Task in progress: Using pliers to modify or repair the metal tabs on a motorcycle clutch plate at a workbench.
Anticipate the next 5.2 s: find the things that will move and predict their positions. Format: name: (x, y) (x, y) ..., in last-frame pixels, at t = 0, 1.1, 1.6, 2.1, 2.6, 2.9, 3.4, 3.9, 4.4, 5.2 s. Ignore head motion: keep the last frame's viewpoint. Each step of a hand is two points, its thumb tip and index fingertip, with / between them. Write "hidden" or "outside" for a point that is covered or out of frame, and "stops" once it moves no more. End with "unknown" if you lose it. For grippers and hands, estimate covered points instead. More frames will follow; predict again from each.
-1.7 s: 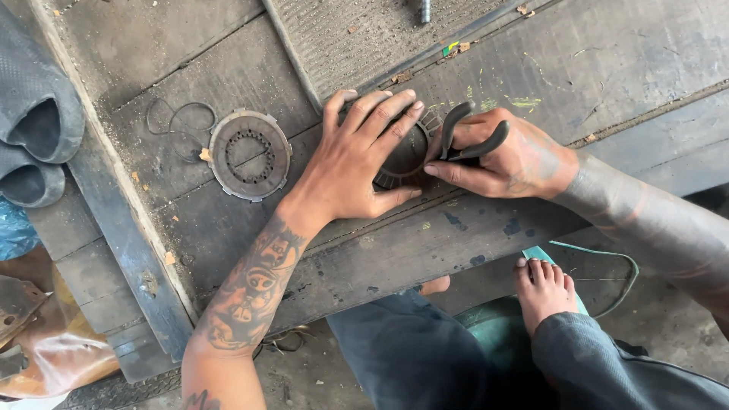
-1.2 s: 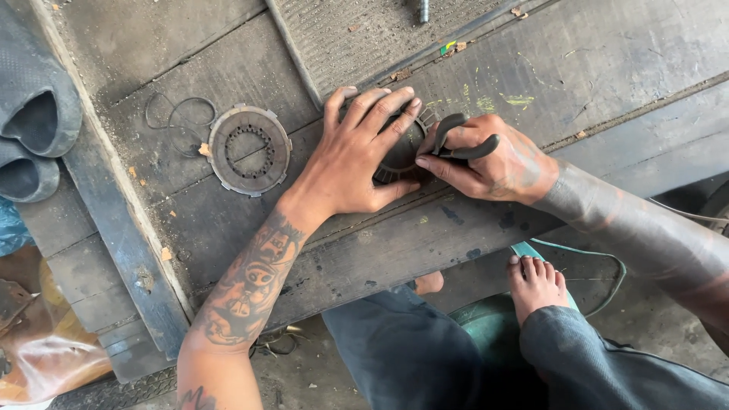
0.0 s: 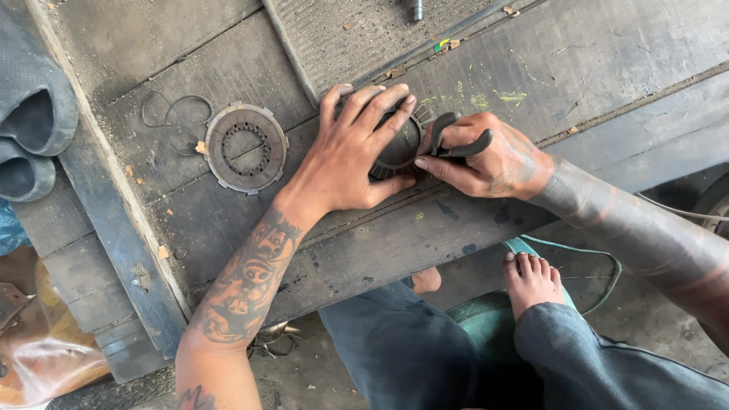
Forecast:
left hand: (415, 186)/(415, 101) (413, 186)/(418, 102) (420, 178)/(410, 94) (420, 178)/(410, 95) (421, 179)/(409, 95) (420, 178)/(410, 95) (421, 180)/(410, 98) (397, 184)/(412, 99) (404, 182)/(411, 99) (406, 178)/(412, 101)

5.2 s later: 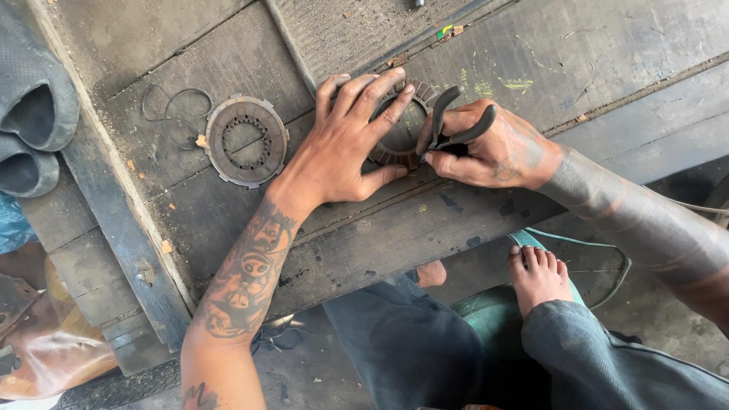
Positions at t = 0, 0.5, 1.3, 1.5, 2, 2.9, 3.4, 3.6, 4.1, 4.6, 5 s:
black-handled pliers: (450, 133) (450, 133) (450, 134) (452, 133) (452, 128) (451, 130) (524, 48) (533, 48) (505, 79) (485, 115) (470, 129)
left hand: (409, 169)/(414, 89) (410, 170)/(415, 88) (410, 170)/(414, 88) (409, 170)/(414, 89) (409, 171)/(414, 88) (409, 170)/(415, 88) (406, 172)/(413, 80) (423, 171)/(397, 65) (414, 177)/(407, 73) stops
right hand: (426, 158)/(419, 150) (425, 156)/(420, 149) (425, 159)/(419, 150) (425, 156)/(418, 148) (426, 153)/(419, 145) (425, 156)/(417, 147) (468, 77)/(465, 77) (483, 64)/(480, 62) (463, 102)/(460, 90) (452, 135)/(442, 123) (446, 151)/(437, 136)

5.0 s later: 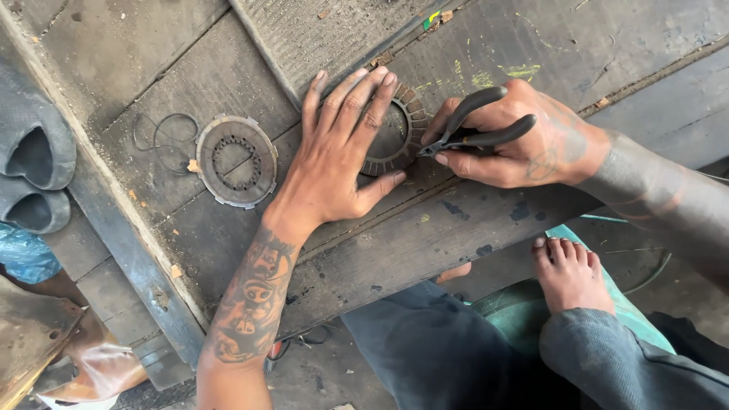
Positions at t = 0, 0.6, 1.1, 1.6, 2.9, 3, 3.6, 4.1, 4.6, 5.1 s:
black-handled pliers: (467, 133) (466, 174) (460, 179) (468, 153) (473, 188) (477, 185) (469, 200) (473, 196) (491, 178) (488, 170)
left hand: (409, 174)/(392, 81) (410, 172)/(396, 82) (410, 171)/(398, 82) (409, 172)/(398, 84) (411, 172)/(398, 85) (410, 172)/(397, 85) (410, 173)/(397, 84) (411, 176)/(399, 88) (426, 163)/(391, 84) (422, 167)/(398, 85)
right hand: (441, 161)/(432, 144) (428, 177)/(425, 162) (425, 179)/(420, 164) (425, 159)/(419, 145) (428, 179)/(428, 167) (430, 178)/(428, 166) (430, 175)/(424, 169) (435, 179)/(428, 165) (448, 172)/(448, 158) (444, 167)/(443, 152)

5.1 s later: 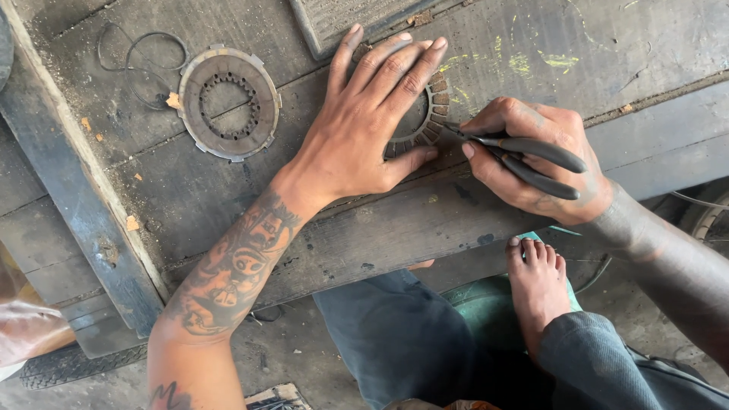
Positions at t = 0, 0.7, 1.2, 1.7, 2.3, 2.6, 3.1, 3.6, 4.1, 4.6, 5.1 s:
black-handled pliers: (515, 155) (517, 151) (495, 182) (489, 197) (498, 193) (492, 187) (493, 185) (513, 178) (502, 183) (495, 187) (500, 189)
left hand: (441, 144)/(441, 46) (434, 159)/(444, 47) (425, 161)/(444, 50) (424, 159)/(445, 49) (429, 159)/(444, 51) (426, 158)/(445, 51) (427, 157)/(445, 51) (421, 162)/(449, 60) (430, 157)/(446, 56) stops
right hand: (468, 146)/(471, 130) (464, 154)/(461, 140) (446, 170)/(445, 156) (444, 168)/(439, 160) (454, 166)/(455, 159) (449, 163)/(449, 156) (450, 162)/(448, 155) (465, 163)/(463, 152) (455, 162)/(454, 156) (451, 159)/(450, 154) (456, 162)/(454, 158)

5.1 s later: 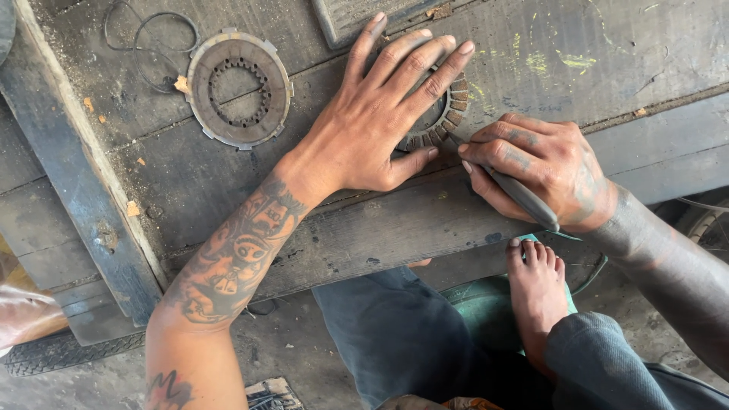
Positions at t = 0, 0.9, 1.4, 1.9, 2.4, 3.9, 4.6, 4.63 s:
black-handled pliers: (511, 188) (527, 177) (515, 192) (503, 186) (509, 191) (497, 202) (498, 188) (508, 185)
right hand: (468, 159)/(467, 155) (478, 155)/(476, 146) (464, 165)/(466, 159) (459, 160)/(461, 155) (460, 162)/(463, 157) (453, 170)/(453, 163) (454, 154)/(457, 144) (459, 154)/(464, 142)

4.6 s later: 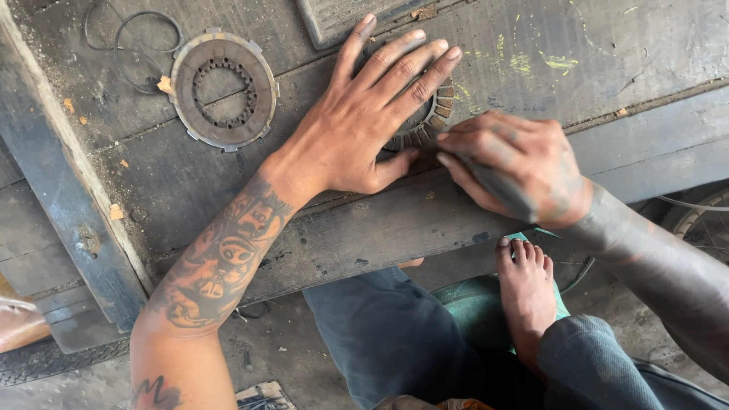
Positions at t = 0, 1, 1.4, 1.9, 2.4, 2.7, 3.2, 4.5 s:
black-handled pliers: (493, 182) (533, 147) (532, 145) (505, 171) (505, 164) (504, 160) (533, 154) (478, 193)
left hand: (422, 152)/(454, 56) (418, 90)/(434, 23) (438, 119)/(432, 22) (439, 144)/(449, 43) (436, 145)/(451, 44) (436, 143)/(451, 47) (438, 132)/(454, 43) (420, 149)/(448, 40)
right hand: (445, 152)/(449, 140) (478, 135)/(488, 125) (475, 136)/(485, 125) (459, 154)/(459, 146) (455, 149)/(458, 142) (452, 147)/(456, 138) (474, 141)/(482, 132) (445, 163)/(440, 153)

